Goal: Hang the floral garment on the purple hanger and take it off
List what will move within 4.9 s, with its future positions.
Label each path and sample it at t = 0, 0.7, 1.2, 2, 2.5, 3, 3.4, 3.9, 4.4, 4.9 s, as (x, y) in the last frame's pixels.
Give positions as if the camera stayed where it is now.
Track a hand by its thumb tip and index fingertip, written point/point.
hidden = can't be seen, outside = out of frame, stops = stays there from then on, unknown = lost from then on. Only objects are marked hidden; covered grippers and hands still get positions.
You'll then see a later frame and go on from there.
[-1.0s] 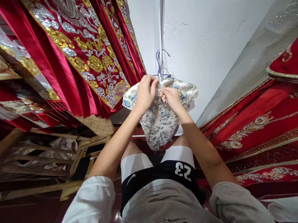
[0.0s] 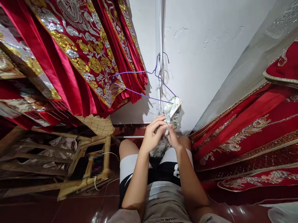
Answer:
white floral garment: (168, 123) (158, 125) (157, 121) (158, 120) (166, 114) (161, 113) (163, 107) (124, 139) (158, 108) (158, 114)
purple wire hanger: (150, 83) (150, 83) (167, 85) (160, 83) (159, 79) (157, 79) (143, 75) (137, 113) (170, 72) (163, 82)
left hand: (164, 124)/(165, 126) (142, 123)/(137, 126) (138, 103)/(134, 105) (138, 89)/(139, 89) (133, 85)/(133, 86) (136, 80)/(132, 83) (136, 79)/(132, 85) (157, 82)/(159, 92) (141, 109)/(145, 108) (150, 127)/(147, 122)

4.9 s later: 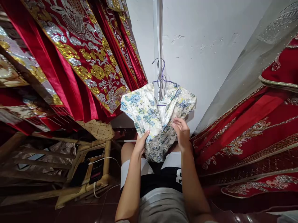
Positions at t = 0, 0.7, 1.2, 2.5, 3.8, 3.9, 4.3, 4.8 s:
white floral garment: (158, 118) (161, 115) (166, 112) (169, 117) (155, 126) (158, 125) (160, 119) (162, 123)
purple wire hanger: (162, 88) (160, 89) (160, 89) (160, 89) (160, 89) (160, 89) (165, 88) (169, 84)
left hand: (150, 131)/(147, 126) (164, 135)/(163, 131) (163, 134)/(164, 136) unknown
right hand: (170, 125)/(169, 121) (162, 134)/(161, 138) (165, 89)/(163, 92) (168, 126)/(167, 131) (173, 105)/(174, 106) (175, 105)/(176, 106) (176, 106)/(178, 108) (180, 110)/(177, 105)

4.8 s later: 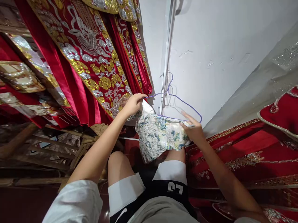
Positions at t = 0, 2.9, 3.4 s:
white floral garment: (159, 134) (153, 126) (150, 125)
purple wire hanger: (169, 103) (152, 95) (152, 95)
left hand: (139, 101)/(147, 98) (144, 149)/(148, 144) (136, 144)/(134, 139)
right hand: (178, 123)/(177, 117) (161, 143)/(164, 151) (163, 144)/(163, 151)

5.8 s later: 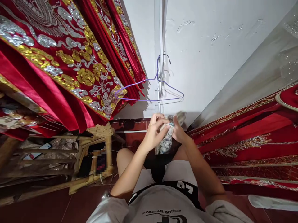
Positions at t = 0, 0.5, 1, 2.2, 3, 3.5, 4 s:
white floral garment: (168, 135) (159, 127) (155, 123) (162, 118) (124, 143) (152, 111) (156, 114)
purple wire hanger: (154, 88) (154, 88) (166, 93) (158, 86) (135, 117) (160, 83) (160, 89)
left hand: (169, 125)/(169, 125) (149, 132)/(146, 134) (134, 112)/(131, 114) (130, 96)/(129, 97) (155, 95)/(157, 102) (151, 124)/(149, 117) (152, 134)/(149, 127)
right hand: (172, 116)/(159, 125) (168, 104)/(164, 97) (177, 112)/(173, 112) (206, 92)/(191, 96) (167, 124)/(162, 105) (179, 104)/(182, 81) (157, 132)/(160, 141)

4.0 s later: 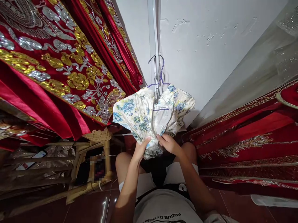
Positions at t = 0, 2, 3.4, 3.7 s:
white floral garment: (154, 116) (152, 111) (153, 131) (151, 123)
purple wire hanger: (160, 92) (160, 92) (160, 92) (166, 93)
left hand: (151, 138)/(147, 130) (110, 104)/(116, 106) (129, 132)/(128, 136) (131, 107)/(132, 107)
right hand: (156, 136)/(160, 144) (156, 132)/(157, 139) (167, 109)/(162, 108) (176, 113)/(174, 114)

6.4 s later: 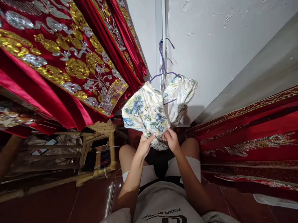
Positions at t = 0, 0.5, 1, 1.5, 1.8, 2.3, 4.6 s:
white floral garment: (157, 111) (152, 113) (163, 107) (166, 108) (164, 109) (163, 111) (177, 114)
left hand: (156, 132)/(155, 127) (143, 131)/(137, 128) (163, 136)/(163, 138) (161, 113)/(160, 106) (162, 92)/(162, 92) (135, 111)/(135, 117) (142, 86)/(143, 83)
right hand: (163, 130)/(164, 136) (164, 136)/(165, 140) (166, 126)/(165, 130) (166, 97)/(164, 103) (167, 99)/(166, 106) (166, 125)/(165, 129) unknown

